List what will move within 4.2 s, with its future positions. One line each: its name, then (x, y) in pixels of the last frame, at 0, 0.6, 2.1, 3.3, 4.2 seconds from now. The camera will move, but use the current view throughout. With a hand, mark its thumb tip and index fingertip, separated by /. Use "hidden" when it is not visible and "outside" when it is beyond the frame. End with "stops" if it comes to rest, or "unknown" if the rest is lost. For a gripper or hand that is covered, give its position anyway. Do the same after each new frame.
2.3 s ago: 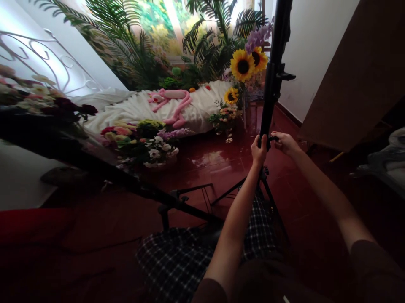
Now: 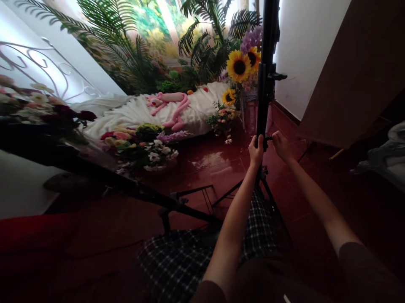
black light stand: (261, 125) (261, 130) (240, 168) stops
black light stand: (118, 183) (118, 183) (103, 185) (100, 196) (105, 192)
left hand: (261, 135)/(262, 143) (260, 147)/(258, 149) (111, 186)/(135, 182) (109, 196)/(141, 192) (116, 193)/(144, 192)

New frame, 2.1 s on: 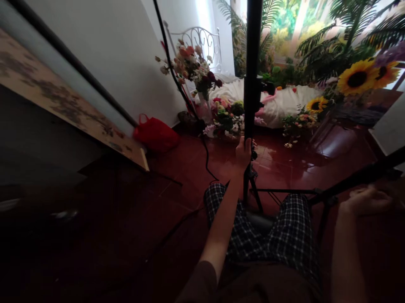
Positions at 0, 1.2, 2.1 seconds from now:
left hand: (249, 137)/(252, 142) (245, 143)/(250, 150) (246, 143)/(250, 151)

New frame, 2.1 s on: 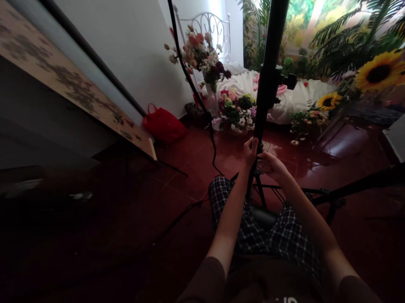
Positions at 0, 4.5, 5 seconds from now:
right hand: (257, 155)/(268, 159) (261, 149)/(263, 162) (265, 148)/(261, 157)

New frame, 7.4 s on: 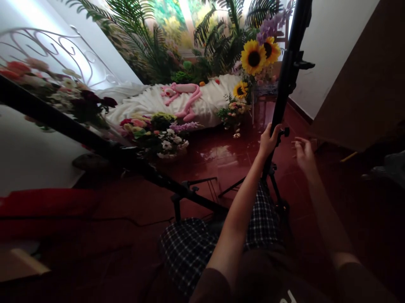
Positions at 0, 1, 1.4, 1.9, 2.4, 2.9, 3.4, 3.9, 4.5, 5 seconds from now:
right hand: (295, 141)/(294, 137) (282, 136)/(285, 130) (283, 133)/(285, 131) (283, 134)/(281, 125) (284, 131)/(279, 118) (280, 139)/(276, 122) (284, 135)/(281, 129) (287, 138)/(279, 134) (291, 131)/(293, 121) (273, 48)/(270, 61)

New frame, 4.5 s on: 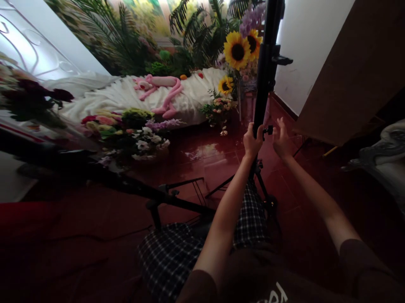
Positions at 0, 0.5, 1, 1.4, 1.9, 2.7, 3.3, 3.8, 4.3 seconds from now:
right hand: (275, 129)/(277, 119) (249, 39)/(247, 54) (244, 95)/(253, 108) (245, 97)/(252, 106) (250, 115)/(257, 110) (274, 130)/(266, 129) (265, 122)/(268, 127) (272, 120)/(267, 131) (268, 119)/(266, 129)

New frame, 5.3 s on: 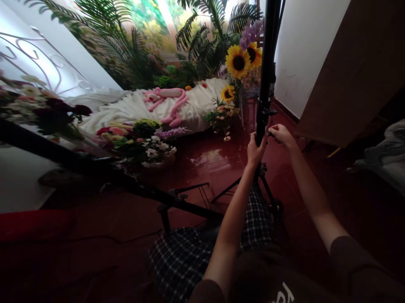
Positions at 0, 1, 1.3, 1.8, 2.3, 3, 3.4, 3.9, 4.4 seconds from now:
black light stand: (261, 128) (239, 159) stops
black light stand: (115, 178) (102, 179) (105, 182) (108, 187) (107, 188) (103, 188) (92, 187) (87, 190) (92, 189)
left hand: (266, 138)/(261, 136) (103, 181)/(138, 177) (107, 186)/(141, 179) (116, 187)/(140, 183) (119, 188)/(144, 188) (110, 188)/(140, 179) (86, 179)/(121, 175) (46, 174)/(102, 164) (54, 170)/(101, 160)
right hand: (269, 131)/(270, 130) (223, 171)/(230, 169) (157, 183)/(168, 194) (141, 187)/(159, 197) (132, 201)/(157, 196) (144, 202)/(154, 194) (136, 201)/(153, 196) (136, 186)/(144, 205) (134, 191)/(152, 197)

